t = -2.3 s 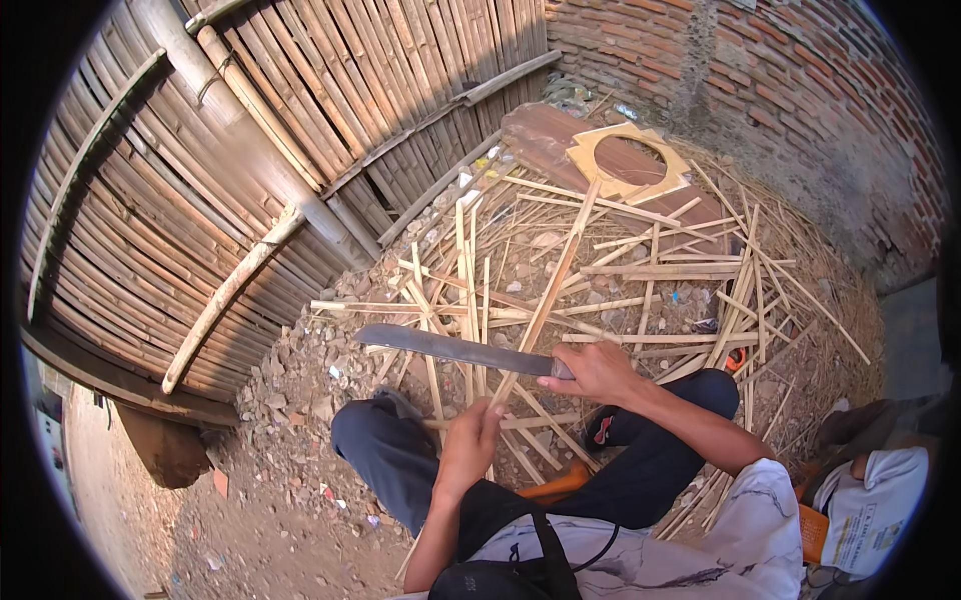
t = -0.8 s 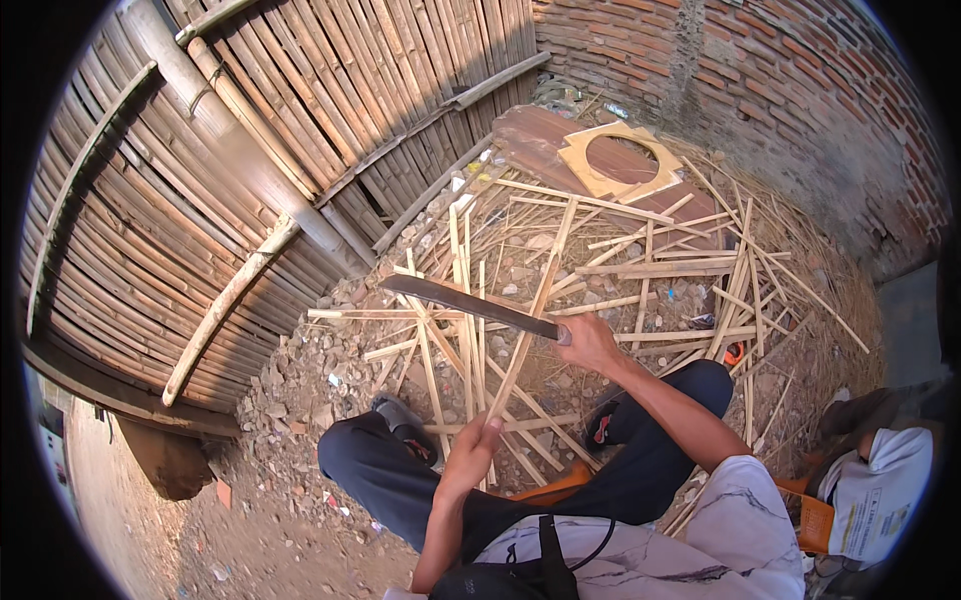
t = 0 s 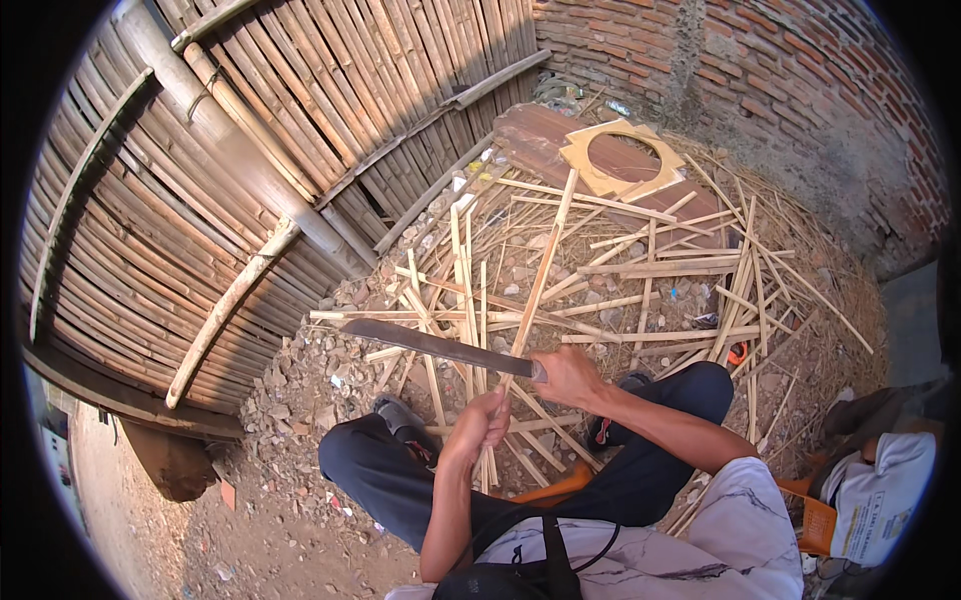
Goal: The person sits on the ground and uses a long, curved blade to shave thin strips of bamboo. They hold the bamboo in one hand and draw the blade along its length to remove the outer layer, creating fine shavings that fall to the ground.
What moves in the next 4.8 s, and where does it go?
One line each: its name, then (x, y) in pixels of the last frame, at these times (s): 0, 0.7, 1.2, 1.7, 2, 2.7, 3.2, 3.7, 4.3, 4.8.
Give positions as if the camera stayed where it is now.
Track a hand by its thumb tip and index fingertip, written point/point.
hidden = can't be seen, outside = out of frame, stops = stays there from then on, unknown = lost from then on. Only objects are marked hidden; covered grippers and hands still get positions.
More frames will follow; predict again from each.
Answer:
long curved machete: (455, 351) (459, 337) (461, 328) (460, 324) (508, 260) (507, 268) (443, 353) (470, 325) (459, 332) (494, 283)
long bamboo strip: (515, 352) (514, 342) (517, 342) (513, 351) (512, 374) (514, 371) (513, 350) (518, 363) (513, 360) (507, 390)
left hand: (500, 388)/(504, 409) (515, 378)/(504, 400) (504, 381)/(499, 406) (501, 394)/(496, 415) (497, 419)/(495, 444) (494, 425)/(495, 445) (502, 394)/(497, 410) (505, 407)/(501, 416) (499, 408)/(493, 419) (493, 428)/(488, 438)
right hand: (539, 377)/(535, 364) (541, 370)/(542, 362) (540, 361)/(537, 348) (544, 345)/(547, 339) (566, 316)/(571, 316) (562, 324)/(563, 315) (535, 382)/(531, 368) (551, 357)/(551, 351) (547, 364)/(544, 352) (561, 340)/(560, 331)

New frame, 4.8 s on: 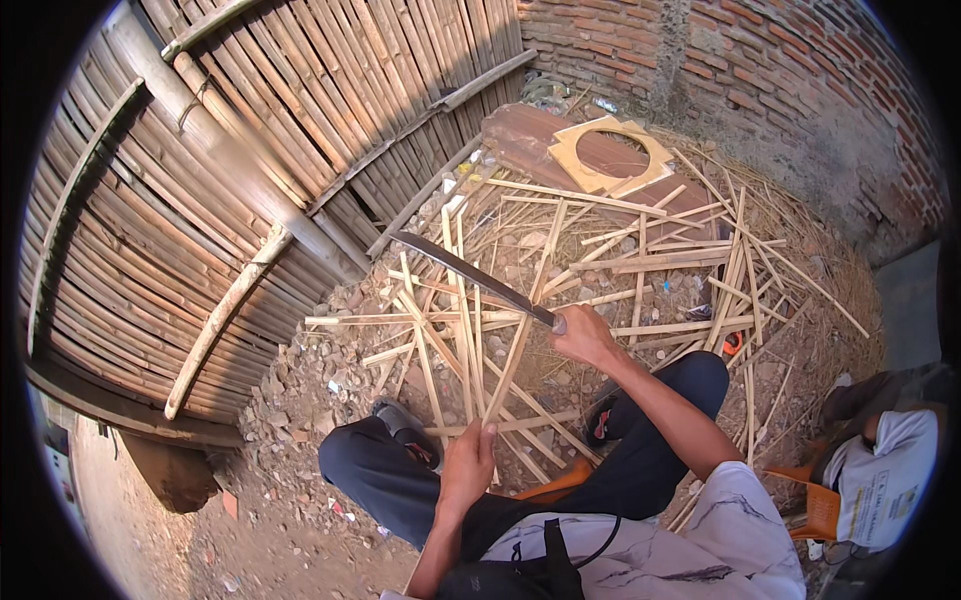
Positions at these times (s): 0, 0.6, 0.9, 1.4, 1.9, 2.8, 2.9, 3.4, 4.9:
long curved machete: (486, 282) (552, 229) (539, 225) (576, 223) (591, 224) (453, 340) (436, 371) (455, 321) (449, 335)
long bamboo strip: (503, 387) (492, 424) (481, 417) (515, 388) (523, 373) (496, 353) stops
left hand: (491, 425)/(486, 436) (470, 477)/(467, 483) (463, 456)/(469, 458) (497, 452)/(493, 450) (501, 442)/(489, 443) (490, 417)/(491, 420) (500, 413)/(494, 411) (496, 405)/(488, 419) (504, 418)/(490, 424)
right hand: (555, 336)/(554, 327) (592, 293)/(597, 294) (552, 296)/(559, 307) (553, 298)/(544, 290) (564, 302)/(551, 292) (520, 373)/(541, 359) (509, 397)/(532, 374) (515, 364)/(530, 358) (509, 367)/(531, 358)

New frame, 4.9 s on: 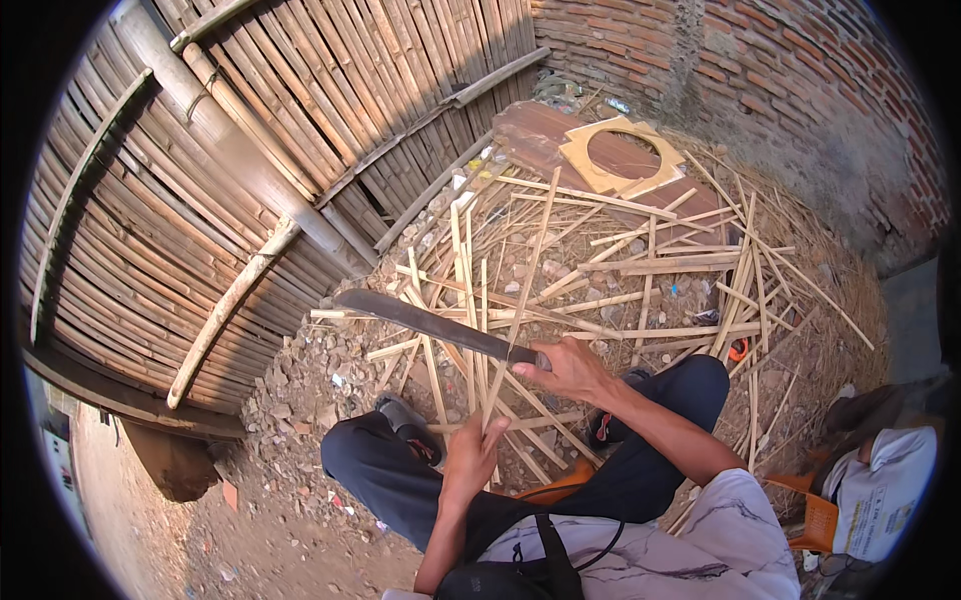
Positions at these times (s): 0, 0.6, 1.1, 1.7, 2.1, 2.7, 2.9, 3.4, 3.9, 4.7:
long curved machete: (455, 333) (481, 308) (481, 323) (638, 194) (480, 301) (546, 233) (671, 227) (751, 419) (722, 458) (785, 394)
long bamboo strip: (506, 355) (503, 381) (516, 385) (449, 398) (506, 362) (513, 399) (498, 418) (400, 362) (466, 355) (433, 381)
left hand: (508, 418)/(493, 424) (494, 447)/(482, 455) (509, 433)/(498, 446) (441, 453)/(444, 476) (509, 403)/(504, 427) (510, 445)/(495, 458) (483, 471)/(470, 486) (379, 420)/(375, 441) (492, 351)/(466, 351) (463, 382)/(454, 369)
right hand: (515, 368)/(537, 358) (542, 331)/(563, 322) (545, 347)/(576, 341) (648, 208)/(653, 245) (541, 337)/(567, 330) (588, 273)/(613, 286) (674, 233)/(681, 261) (733, 420)/(729, 425) (729, 434)/(727, 440) (811, 379)/(804, 386)

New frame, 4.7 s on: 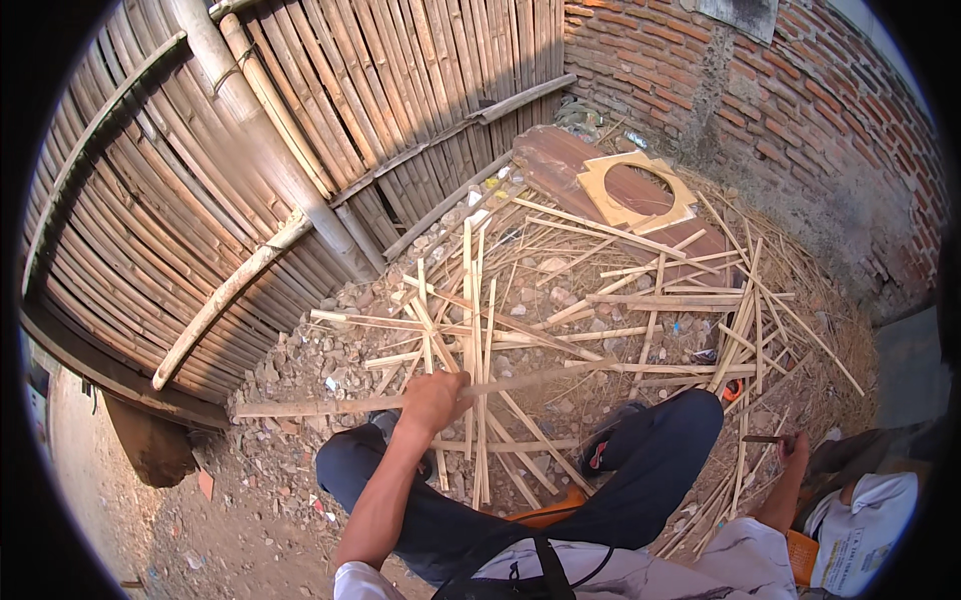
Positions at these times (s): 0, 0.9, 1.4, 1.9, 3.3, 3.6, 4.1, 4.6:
long curved machete: (766, 439) (760, 439) (755, 437) (763, 438) (764, 421) (778, 276) (502, 349) (472, 358)
long bamboo strip: (438, 396) (509, 381) (433, 277) (389, 309) (407, 339) (513, 359) (533, 356) (524, 357)
left hand: (470, 401)/(461, 387) (515, 388)/(487, 382) (428, 333)/(447, 346) (457, 333)/(472, 333) (385, 370)/(380, 382) (502, 390)/(501, 395) (532, 401)/(525, 393) (518, 402)/(511, 413)
right hand: (793, 427)/(785, 433) (782, 429)/(783, 440) (786, 419)/(775, 435) (793, 422)/(779, 434) (753, 435)/(739, 447) (760, 341)/(750, 345) (558, 386)/(580, 370) (537, 386)/(558, 372)

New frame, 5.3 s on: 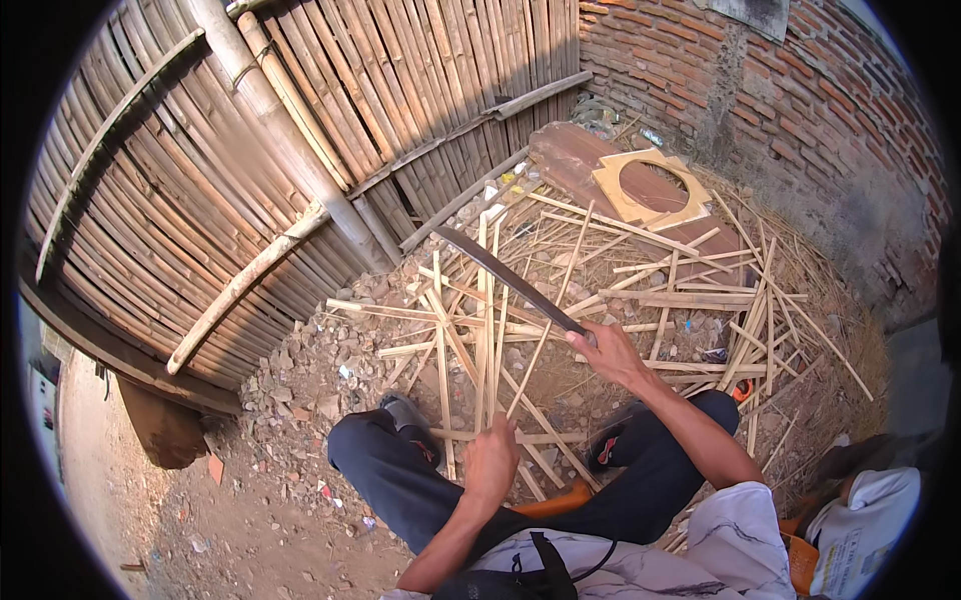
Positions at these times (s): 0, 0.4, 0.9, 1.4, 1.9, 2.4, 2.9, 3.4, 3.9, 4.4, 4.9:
long curved machete: (524, 289) (635, 242) (555, 245) (454, 363) (474, 338) (502, 301) (533, 272) (535, 272) (584, 236) (570, 234) (449, 372)
long bamboo strip: (520, 393) (516, 437) (496, 364) (525, 359) (523, 367) (517, 379) (512, 405) (498, 424) (502, 438) (515, 384) (533, 355)
left hand: (514, 423)/(504, 427) (494, 475)/(484, 478) (484, 407)/(487, 411) (538, 391)/(514, 393) (530, 397)/(511, 406) (525, 407)/(504, 424) (511, 434)/(497, 450) (495, 456)/(481, 473) (482, 481)/(471, 499) (520, 427)/(509, 441) (544, 411)/(524, 412)
right hand: (566, 337)/(580, 335) (640, 262)/(635, 296) (591, 311)/(591, 318) (523, 393)/(546, 377) (534, 374)/(550, 364) (549, 345)/(560, 342) (568, 317)/(578, 318) (575, 317)/(586, 324) (616, 279)/(627, 298) (606, 305)/(607, 326) (515, 413)/(542, 401)

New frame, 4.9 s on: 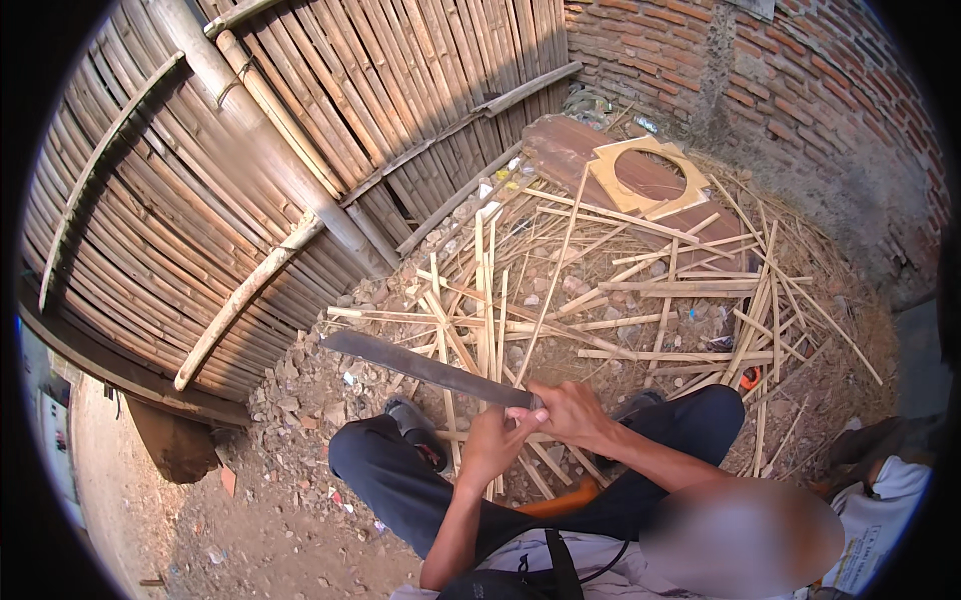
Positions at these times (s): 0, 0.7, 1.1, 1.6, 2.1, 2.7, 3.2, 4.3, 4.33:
long curved machete: (444, 376) (443, 373) (444, 380) (478, 325) (489, 303) (479, 334) (530, 277) (595, 217) (581, 219)
long bamboo strip: (529, 355) (521, 359) (518, 360) (521, 379) (504, 387) (518, 403) (514, 413) (487, 389) (490, 389)
left hand: (541, 412)/(523, 414) (536, 415)/(516, 420) (531, 415)/(513, 419) (530, 432)/(508, 438) (515, 445)/(488, 454) (525, 455)/(494, 463) (511, 466)/(486, 476) (466, 433)/(466, 466) (470, 431)/(470, 462)
right hand: (512, 415)/(541, 402) (509, 413)/(535, 399) (508, 412)/(536, 399) (532, 369)/(553, 361) (543, 353)/(559, 347) (543, 371)/(564, 364) (579, 323)/(598, 329) (630, 273)/(637, 309) (623, 281)/(632, 312)

